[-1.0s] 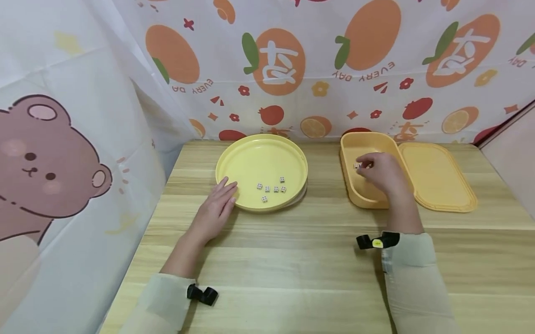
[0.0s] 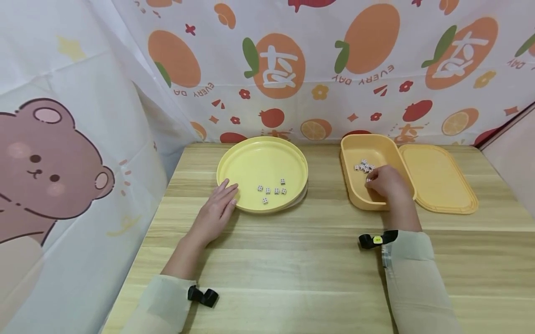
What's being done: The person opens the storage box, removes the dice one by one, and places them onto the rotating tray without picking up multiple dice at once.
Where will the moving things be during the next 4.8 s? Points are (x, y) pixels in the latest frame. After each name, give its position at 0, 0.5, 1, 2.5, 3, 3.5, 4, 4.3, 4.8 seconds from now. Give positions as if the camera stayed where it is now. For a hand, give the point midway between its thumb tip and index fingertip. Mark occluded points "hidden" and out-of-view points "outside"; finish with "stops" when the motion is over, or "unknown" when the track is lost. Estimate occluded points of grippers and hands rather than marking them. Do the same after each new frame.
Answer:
small white die: (369, 181) (368, 181) (366, 170) (273, 198) stops
small white die: (378, 182) (378, 182) (378, 182) (378, 182) hidden hidden hidden hidden (354, 179)
right hand: (354, 183) (353, 183) (350, 172) (263, 197) (340, 163) (357, 174) (349, 184) (338, 185) (340, 183)

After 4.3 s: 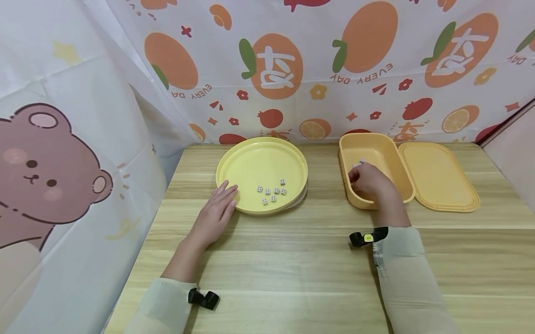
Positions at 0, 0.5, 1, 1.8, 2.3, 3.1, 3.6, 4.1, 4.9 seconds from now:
small white die: hidden (354, 179) (334, 166) (271, 180) stops
small white die: hidden hidden hidden hidden hidden hidden (360, 168) (351, 158) (281, 172)
right hand: (338, 185) (340, 183) (321, 169) (258, 182) (260, 179) (342, 167) (341, 172) (335, 163) (265, 174)

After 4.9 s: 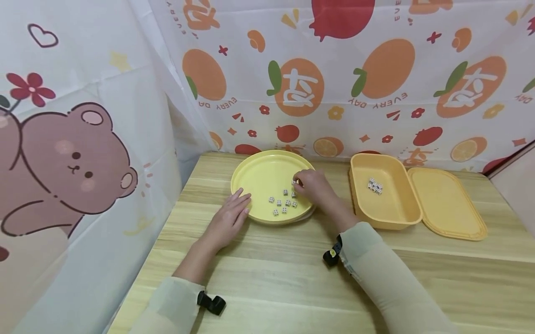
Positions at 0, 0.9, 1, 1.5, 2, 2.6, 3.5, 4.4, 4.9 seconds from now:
small white die: hidden hidden hidden hidden (381, 188) (366, 177) (262, 206) stops
right hand: (280, 184) (287, 179) (295, 175) (365, 180) (366, 193) (352, 180) (248, 208) (310, 174) (359, 181)

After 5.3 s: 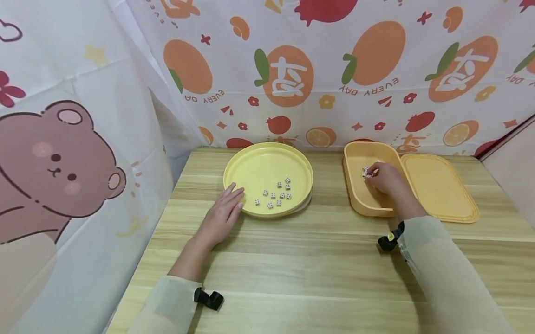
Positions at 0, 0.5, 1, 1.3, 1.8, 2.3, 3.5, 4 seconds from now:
small white die: hidden hidden (367, 176) (366, 176) (364, 166) (294, 171) (255, 191) (255, 192)
right hand: (354, 178) (354, 178) (353, 179) (352, 179) (349, 169) (279, 172) (241, 189) (297, 157)

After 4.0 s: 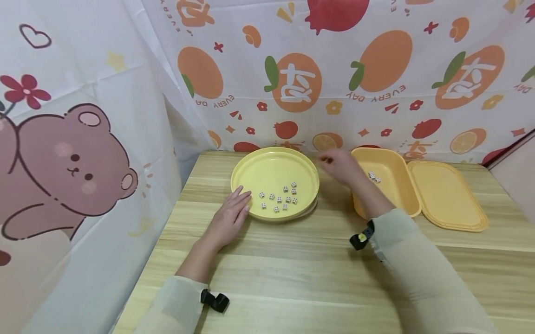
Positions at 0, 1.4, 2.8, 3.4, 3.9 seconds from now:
small white die: hidden (367, 169) (266, 186) stops
right hand: (304, 161) (351, 172) (250, 189) (299, 162) (364, 174)

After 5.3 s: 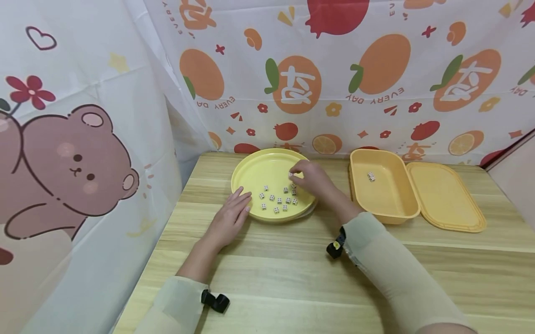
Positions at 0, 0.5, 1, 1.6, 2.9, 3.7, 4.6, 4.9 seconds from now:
small white die: (291, 174) (276, 188) stops
small white die: (373, 178) (373, 178) (373, 178) (373, 178) hidden (324, 162) (287, 178) (286, 181)
right hand: (277, 176) (261, 190) (268, 181) (350, 163) (354, 179) (309, 164) (271, 178) (295, 163)

